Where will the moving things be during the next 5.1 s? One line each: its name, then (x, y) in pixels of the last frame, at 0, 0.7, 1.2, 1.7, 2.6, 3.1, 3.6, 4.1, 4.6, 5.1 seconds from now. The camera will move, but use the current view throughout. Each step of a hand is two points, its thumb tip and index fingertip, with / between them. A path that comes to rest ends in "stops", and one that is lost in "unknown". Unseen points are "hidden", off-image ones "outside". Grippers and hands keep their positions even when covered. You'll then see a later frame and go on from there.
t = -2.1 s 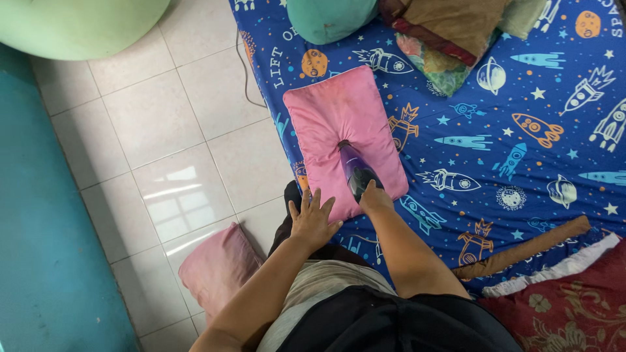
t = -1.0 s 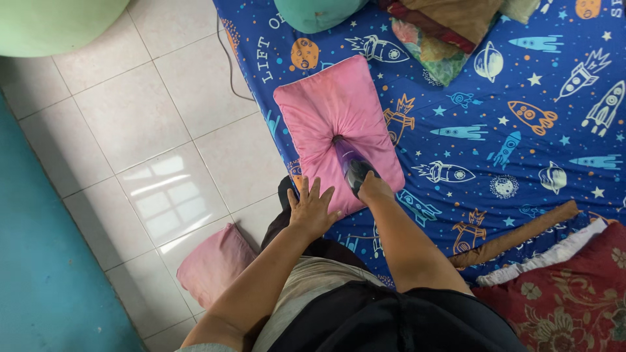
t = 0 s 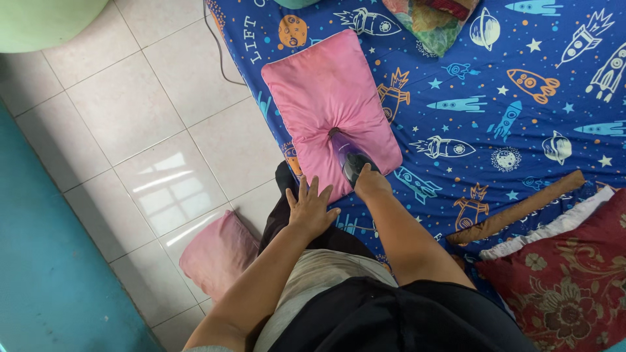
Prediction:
purple and black handheld vacuum: (353, 161) (356, 170) (367, 196) (386, 211) (399, 167) (357, 109) (360, 117) (365, 135) (371, 151) (381, 170)
left hand: (339, 214)/(330, 187) (339, 220)/(331, 193) (342, 226)/(336, 198) (340, 229)/(336, 202) (342, 211)/(337, 183) (323, 191)/(312, 164) (328, 191)/(318, 164) (337, 202)/(329, 174) (342, 211)/(335, 181) (346, 219)/(340, 189)
right hand: (363, 178)/(372, 164) (369, 191)/(378, 175) (383, 218)/(391, 201) (400, 241)/(410, 223) (403, 196)/(416, 187) (361, 126)/(372, 119) (368, 135)/(378, 129) (374, 153)/(385, 142) (380, 169)/(392, 158) (391, 188)/(402, 175)

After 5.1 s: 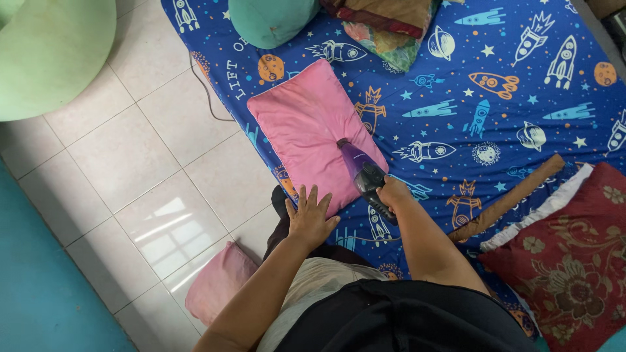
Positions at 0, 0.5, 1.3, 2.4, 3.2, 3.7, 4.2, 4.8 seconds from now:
purple and black handheld vacuum: (366, 174) (365, 178) (362, 171) (364, 181) (366, 194) (368, 195) (367, 198) (378, 204)
left hand: (338, 220)/(329, 194) (340, 221)/(332, 195) (336, 222)/(326, 196) (344, 224)/(336, 200) (343, 230)/(337, 204) (337, 229)/(331, 202) (336, 230)/(328, 204) (340, 232)/(335, 205)
right hand: (378, 188)/(386, 176) (377, 193)/(385, 187) (375, 187)/(381, 181) (376, 192)/(381, 189) (381, 210)/(385, 206) (382, 210)/(386, 205) (382, 214)/(386, 207) (391, 220)/(402, 206)

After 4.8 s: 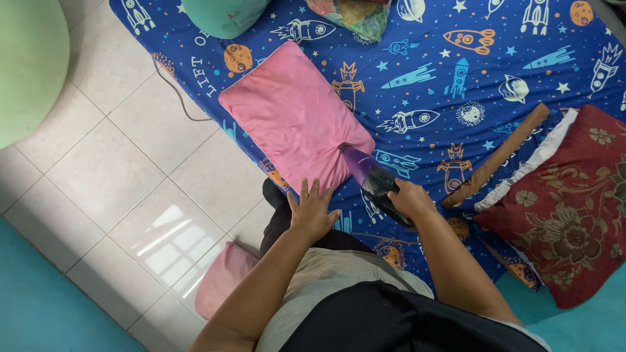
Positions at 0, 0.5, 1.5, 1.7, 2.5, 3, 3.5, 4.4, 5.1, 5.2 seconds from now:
purple and black handheld vacuum: (375, 180) (351, 169) (322, 139) (324, 140) (335, 157) (329, 152) (352, 171) (347, 170) (341, 176) (342, 175)
left hand: (340, 214)/(330, 188) (339, 208)/(328, 183) (322, 198)/(307, 177) (322, 196)/(307, 176) (331, 206)/(317, 183) (325, 206)/(310, 185) (339, 206)/(325, 182) (336, 211)/(321, 189) stops
right hand: (390, 194)/(399, 178) (372, 190)/(378, 170) (335, 145)/(341, 141) (337, 147)/(342, 143) (349, 175)/(356, 156) (345, 165)/(349, 154) (373, 185)/(376, 171) (366, 182)/(369, 173) (358, 181)/(361, 176) (360, 180)/(362, 175)

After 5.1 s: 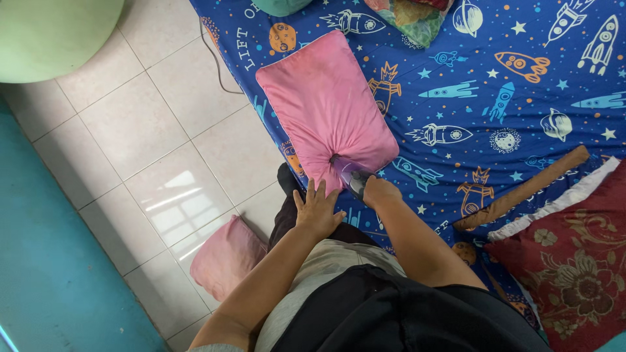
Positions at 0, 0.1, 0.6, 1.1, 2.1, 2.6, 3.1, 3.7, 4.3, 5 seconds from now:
purple and black handheld vacuum: (354, 179) (355, 179) (372, 186) (371, 121) (349, 97) (367, 110) (377, 140) (386, 157) (385, 158) (379, 150)
left hand: (344, 216)/(337, 191) (344, 217)/(337, 191) (348, 202)/(338, 175) (339, 191)/(330, 165) (322, 170)/(311, 149) (334, 178)/(323, 153) (344, 192)/(333, 167) (357, 201)/(348, 172) (360, 204)/(350, 176) (343, 200)/(332, 173)
right hand: (371, 188)/(374, 184) (372, 188)/(375, 184) (391, 202)/(397, 184) (386, 144)/(399, 127) (356, 109)/(365, 107) (377, 127)/(385, 123) (386, 153)/(395, 154) (394, 168)/(401, 170) (392, 174)/(402, 165) (386, 170)/(391, 165)

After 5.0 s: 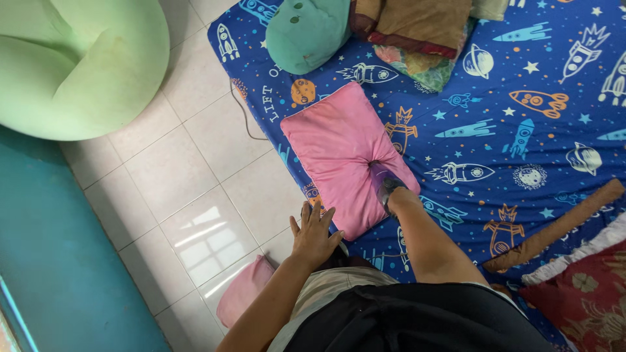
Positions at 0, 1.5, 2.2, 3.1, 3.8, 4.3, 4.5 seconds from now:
purple and black handheld vacuum: (385, 184) (405, 192) (401, 216) (401, 214) (387, 205) (395, 218) (384, 219)
left hand: (343, 236)/(332, 209) (354, 242)/(343, 215) (363, 242)/(356, 214) (361, 247)/(351, 221) (350, 247)/(341, 221) (346, 248)/(337, 223) (343, 246)/(333, 221)
right hand: (392, 203)/(399, 198) (407, 207)/(415, 204) (412, 232)/(422, 229) (411, 234)/(420, 228) (399, 217)/(403, 213) (410, 239)/(417, 220) (406, 244)/(413, 223)

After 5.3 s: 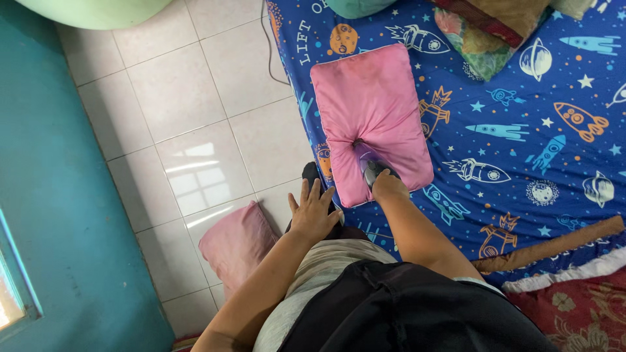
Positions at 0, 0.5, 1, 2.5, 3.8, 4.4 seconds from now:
purple and black handheld vacuum: (373, 169) (374, 176) (377, 189) (378, 192) (411, 278) (373, 156)
left hand: (341, 215)/(331, 188) (347, 217)/(342, 190) (355, 221)/(351, 195) (354, 233)/(349, 206) (340, 274)/(341, 241) (334, 204)/(325, 174)
right hand: (378, 184)/(391, 171) (384, 195)/(394, 183) (385, 212)/(395, 196) (386, 216)/(399, 201) (416, 291)/(427, 287) (381, 172)/(394, 157)

